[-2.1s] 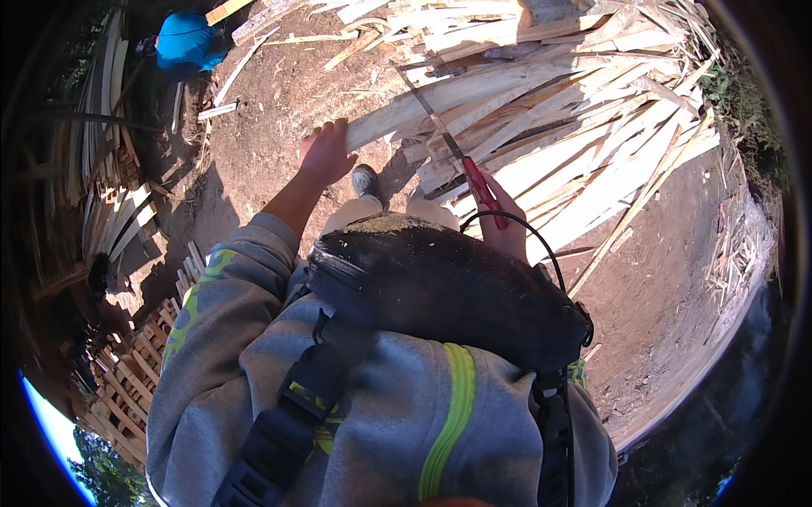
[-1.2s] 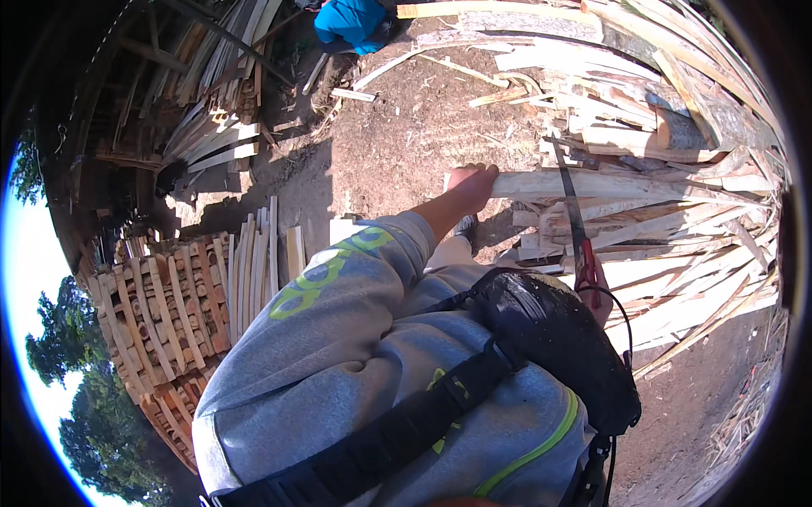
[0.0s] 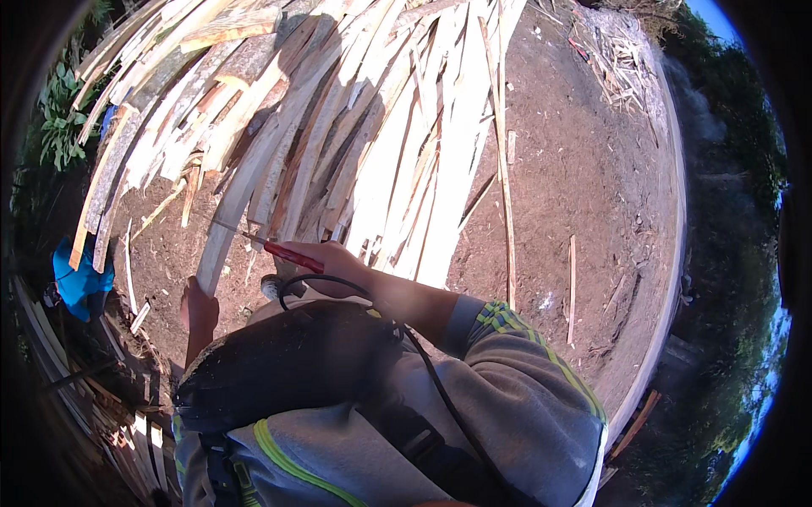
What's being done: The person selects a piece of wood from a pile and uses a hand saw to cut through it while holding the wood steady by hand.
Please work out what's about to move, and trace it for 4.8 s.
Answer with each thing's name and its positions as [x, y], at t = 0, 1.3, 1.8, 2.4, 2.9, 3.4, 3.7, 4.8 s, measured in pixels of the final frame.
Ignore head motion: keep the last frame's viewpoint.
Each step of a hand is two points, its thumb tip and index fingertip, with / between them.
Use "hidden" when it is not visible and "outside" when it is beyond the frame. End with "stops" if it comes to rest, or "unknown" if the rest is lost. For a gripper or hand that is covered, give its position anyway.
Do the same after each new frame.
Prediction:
hand saw with red handle: [264, 243] [247, 229] [224, 222] [252, 220] [251, 227] [246, 224] [259, 227] [219, 219]
left hand: [208, 301]/[195, 284] [218, 288]/[208, 277] [218, 289]/[207, 276] [220, 290]/[210, 276] [222, 291]/[211, 277] [222, 290]/[211, 277] [220, 292]/[211, 279] [215, 291]/[207, 279]
right hand: [293, 267]/[266, 238] [290, 244]/[272, 223] [277, 231]/[258, 213] [293, 229]/[275, 211] [296, 240]/[279, 217] [297, 239]/[282, 221] [320, 246]/[303, 225] [276, 247]/[254, 222]

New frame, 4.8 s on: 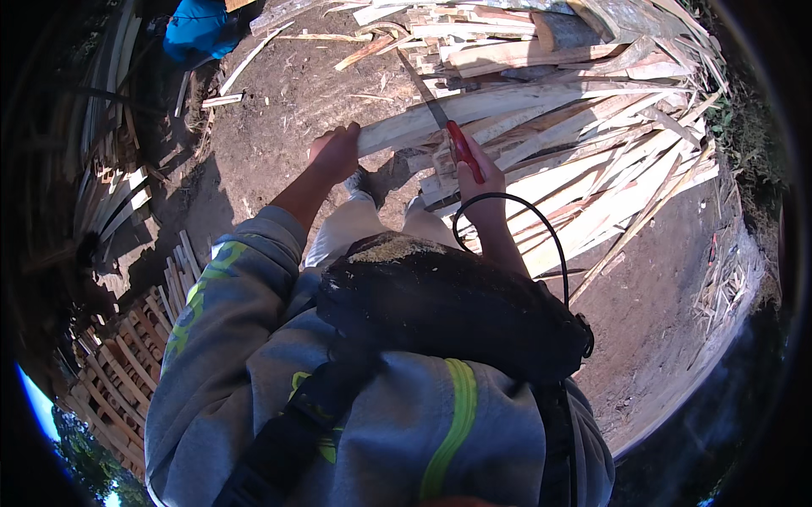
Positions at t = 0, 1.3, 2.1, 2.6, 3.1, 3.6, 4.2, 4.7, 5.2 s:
hand saw with red handle: [439, 114] [437, 110] [499, 172] [498, 189] [568, 218] [555, 260] [573, 216] [575, 209] [579, 214]
long pale plank with bark edge: [488, 101] [492, 101] [490, 110] [472, 117] [486, 100] stops
short wood block: [591, 18] [591, 18] [591, 18] [591, 18] [591, 18] [502, 42] [384, 100] [355, 124] [368, 127]
left hand: [349, 155]/[352, 139] [353, 156]/[354, 138] [375, 168]/[367, 141] [365, 147]/[349, 151] [541, 27]/[546, 12] [565, 13]/[590, 7] [395, 121]/[405, 75] [370, 139]/[372, 96] [384, 148]/[383, 103]
right hand: [465, 186]/[466, 148] [458, 166]/[459, 132] [535, 247]/[535, 211] [524, 259]/[530, 227] [568, 276]/[578, 256] [557, 307]/[560, 294] [591, 257]/[587, 240] [597, 245]/[591, 226] [598, 254]/[592, 234]

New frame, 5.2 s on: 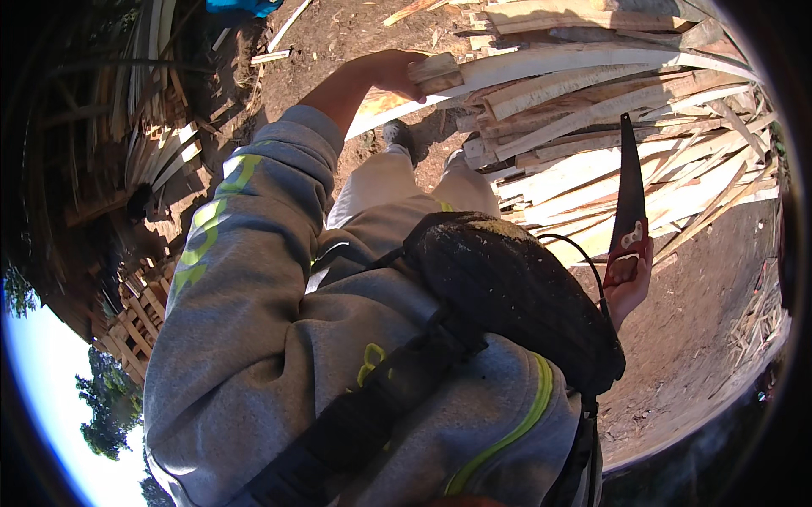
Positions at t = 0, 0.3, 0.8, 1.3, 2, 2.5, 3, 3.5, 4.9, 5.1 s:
hand saw with red handle: [629, 209] [629, 215] [624, 217] [599, 249] [577, 253] [575, 256] [570, 259] [561, 257] [561, 274] [578, 279]
long pale plank with bark edge: [546, 61] [551, 47] [521, 67] [521, 67] [521, 67] [521, 67] [521, 67] [521, 67] [559, 52] [573, 57]
short wood block: [406, 84] [404, 96] [394, 59] [412, 70] [413, 77] [412, 74] [412, 76] [402, 51] outside outside
left hand: [420, 106]/[424, 59] [419, 111]/[417, 68] [405, 71]/[414, 35] [426, 69]/[437, 51] [429, 75]/[436, 54] [426, 76]/[431, 62] [424, 80]/[433, 57] [406, 69]/[417, 36] [414, 92]/[396, 54] [415, 107]/[408, 81]
right hand: [641, 260]/[640, 235] [640, 266]/[639, 241] [641, 271]/[642, 247] [616, 299]/[618, 282] [599, 293]/[600, 279] [594, 297]/[596, 284] [590, 298]/[591, 285] [573, 299]/[574, 279] [568, 303]/[564, 296] [587, 310]/[585, 293]

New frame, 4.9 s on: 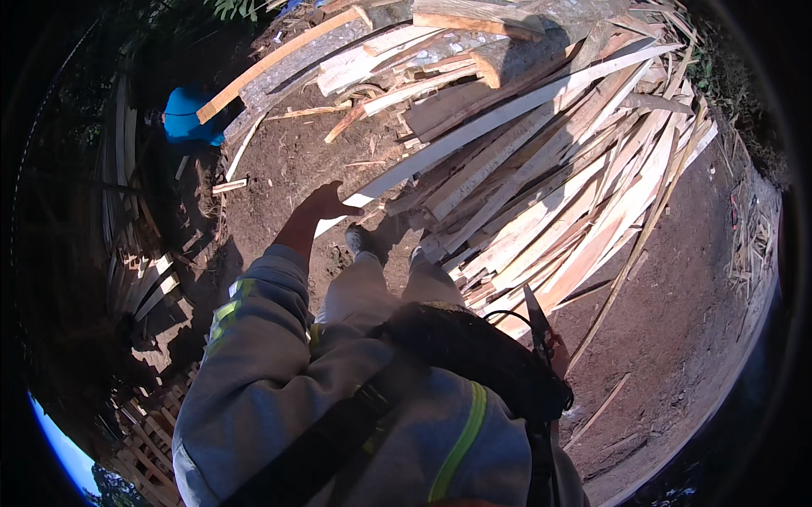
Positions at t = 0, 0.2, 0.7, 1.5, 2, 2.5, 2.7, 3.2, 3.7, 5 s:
hand saw with red handle: [539, 323] [553, 322] [516, 367] [493, 338] [570, 198] [573, 169] [577, 215] [546, 58] [563, 99] [494, 122]
long pale plank with bark edge: [476, 129] [499, 127] [522, 124] [490, 113] [460, 121] [456, 107] [453, 61] outside [448, 55] [456, 29]
left hand: [363, 213]/[340, 179] [367, 224]/[356, 200] [379, 236]/[370, 213] [336, 212]/[329, 177] [323, 224]/[317, 192] [297, 192]/[293, 162] [262, 152]/[259, 104] unknown
right hand: [554, 344]/[549, 340] [571, 344]/[564, 330] [518, 374]/[522, 359] [505, 342]/[513, 331] [571, 243]/[584, 224] [581, 221]/[591, 201] [563, 205]/[569, 196] [618, 68]/[571, 39] [567, 24]/[535, 19] [503, 199]/[538, 167]

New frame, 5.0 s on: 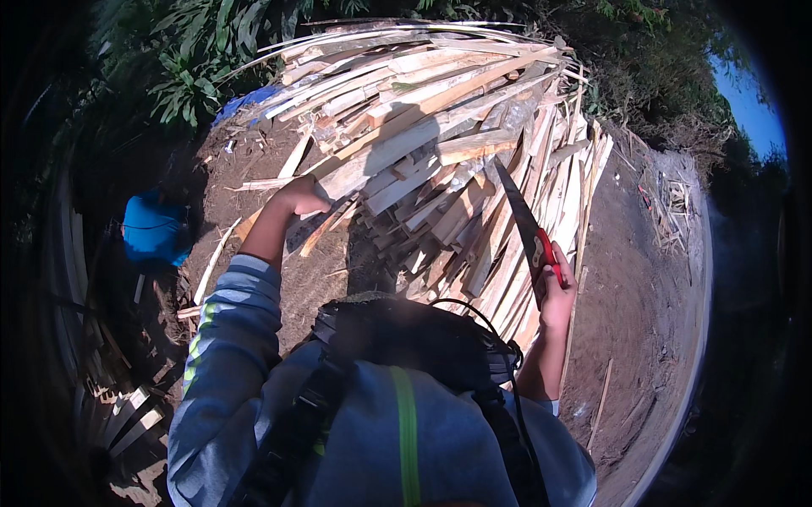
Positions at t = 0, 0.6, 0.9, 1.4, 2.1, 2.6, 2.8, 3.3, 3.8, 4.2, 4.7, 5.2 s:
hand saw with red handle: [528, 228] [402, 179] [409, 187] [407, 188] [376, 158] [379, 168] [365, 158] [370, 159] [384, 165] [388, 169] [400, 167] [396, 167]
long pale plank with bark edge: [412, 137] [404, 142] [408, 140] [391, 138] [390, 144] stops
right hand: [546, 268]/[553, 246] [446, 227]/[440, 199] [446, 237]/[441, 204] [445, 229]/[449, 207] [414, 182]/[407, 164] [410, 190]/[401, 164] [405, 186]/[403, 165] [406, 186]/[408, 167] [417, 176]/[408, 159] [414, 184]/[408, 168] [424, 176]/[426, 164] [421, 175]/[421, 162]

